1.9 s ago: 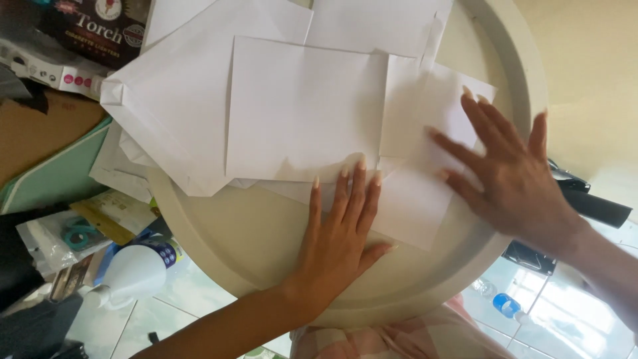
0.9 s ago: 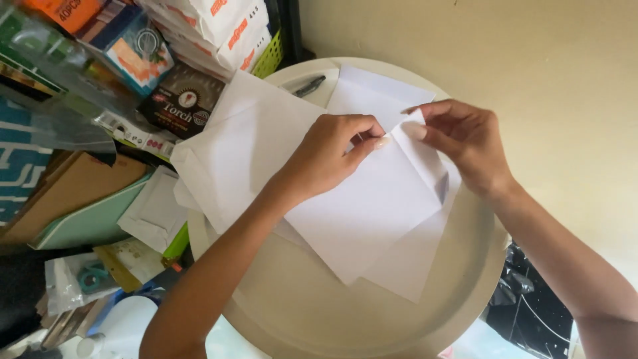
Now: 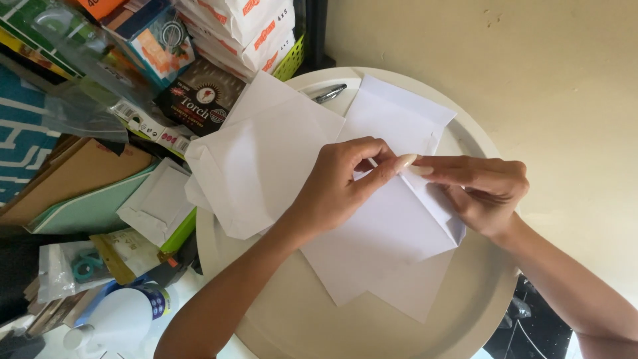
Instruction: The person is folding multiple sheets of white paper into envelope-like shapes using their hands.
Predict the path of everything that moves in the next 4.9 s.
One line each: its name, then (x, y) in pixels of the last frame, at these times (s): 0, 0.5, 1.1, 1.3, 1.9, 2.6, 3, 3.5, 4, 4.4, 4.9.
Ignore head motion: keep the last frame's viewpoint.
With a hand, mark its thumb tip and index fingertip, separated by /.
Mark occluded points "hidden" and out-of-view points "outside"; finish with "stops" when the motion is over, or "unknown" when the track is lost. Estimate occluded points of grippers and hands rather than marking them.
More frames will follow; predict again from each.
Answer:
white paper sheet with folded flap and corners: (377, 225) (361, 211) (365, 218) (365, 217) (352, 221) (349, 228) (337, 233) (337, 232) (344, 228) (342, 225) (340, 225)
left hand: (406, 158)/(387, 183) (379, 151)/(379, 169) (393, 150)/(377, 175) (385, 148)/(374, 169) (385, 157)/(380, 174) (384, 178)/(383, 186) (381, 194)/(378, 203) (398, 187)/(383, 204) (394, 171)/(381, 184) (396, 172)/(382, 186) (398, 173)/(385, 188)
right hand: (444, 172)/(428, 178) (422, 163)/(411, 162) (417, 171)/(404, 177) (434, 162)/(423, 156) (403, 183)/(400, 175) (413, 194)/(403, 183) (405, 207)/(395, 207) (403, 202)/(401, 204) (406, 196)/(401, 193) (404, 202)/(406, 196) (418, 203)/(408, 202)

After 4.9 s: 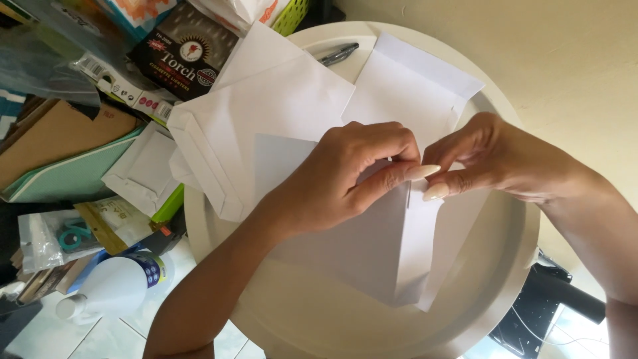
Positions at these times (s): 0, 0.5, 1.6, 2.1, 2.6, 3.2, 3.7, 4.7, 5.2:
white paper sheet with folded flap and corners: (341, 219) (340, 213) (358, 221) (362, 211) (397, 167) (408, 159) (404, 162) (408, 171) (408, 172)
left hand: (420, 166)/(400, 181) (410, 159)/(389, 175) (409, 150)/(398, 170) (411, 151)/(402, 168) (344, 97)/(346, 114) (364, 96)/(342, 126) (350, 90)/(332, 124) (369, 104)/(315, 149) (361, 104)/(317, 150)
right hand: (433, 196)/(421, 193) (416, 183)/(417, 178) (437, 177)/(444, 173) (435, 162)/(439, 161) (481, 129)/(474, 152) (499, 119)/(494, 121) (512, 123)/(510, 136) (509, 107)/(510, 122) (510, 108)/(511, 125)

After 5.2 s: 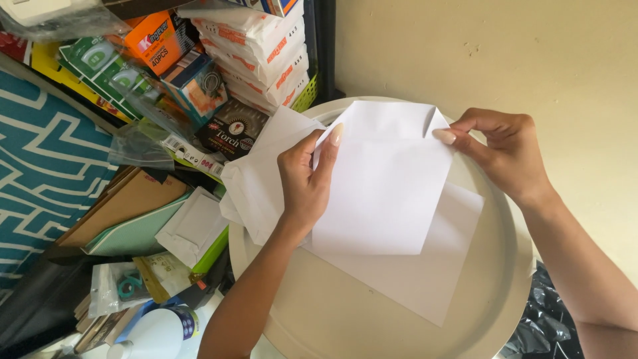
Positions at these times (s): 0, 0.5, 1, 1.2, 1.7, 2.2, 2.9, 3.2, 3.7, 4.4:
white paper sheet with folded flap and corners: (379, 179) (409, 197) (425, 218) (428, 218) (428, 221) (432, 225) (435, 225) (389, 246) (341, 234) (340, 233)
left hand: (337, 135)/(316, 167) (395, 167)/(400, 146) (398, 170)/(412, 165) (409, 164)/(426, 164) (429, 172)/(433, 177) (430, 183)/(431, 191) (419, 200)/(421, 203) (428, 199)/(416, 200) (402, 239)/(401, 197) (410, 277)/(413, 232)
right hand: (441, 133)/(447, 145) (451, 150)/(443, 138) (449, 167)/(445, 161) (455, 173)/(447, 174) (467, 182)/(448, 185) (478, 186)/(458, 193) (470, 190)/(456, 179) (448, 203)/(436, 199) (418, 215)/(414, 210) (410, 213)/(412, 212)

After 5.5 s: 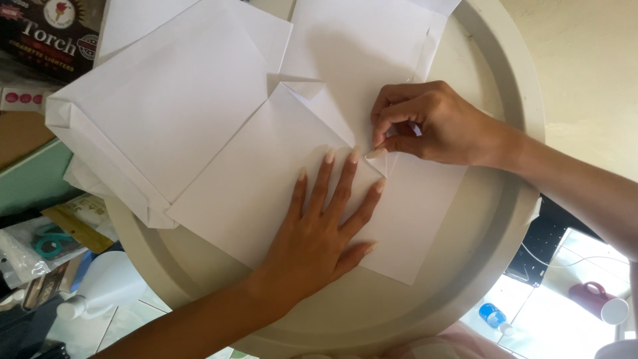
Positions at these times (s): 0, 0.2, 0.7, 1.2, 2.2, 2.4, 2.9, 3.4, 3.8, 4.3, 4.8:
white paper sheet with folded flap and corners: (277, 187) (276, 188) (276, 186) (277, 189) (278, 190) (277, 190) (278, 193) (272, 199) (275, 205) (335, 147) (355, 116)
left hand: (376, 240)/(382, 183) (375, 240)/(380, 183) (371, 242)/(379, 183) (387, 247)/(384, 174) (383, 230)/(382, 170) (382, 232)/(382, 170) (389, 253)/(367, 170) (382, 245)/(365, 178) (325, 140)/(298, 78) (281, 46)/(271, 35) (195, 33)/(202, 27)
right hand: (378, 146)/(380, 150) (378, 147)/(380, 149) (376, 145)/(379, 150) (379, 145)/(379, 150) (383, 151)/(404, 104) (379, 136)/(409, 99) (383, 163)/(407, 100) (386, 147)/(391, 104) (377, 158)/(376, 104) (415, 119)/(413, 103) (505, 26)/(486, 42)

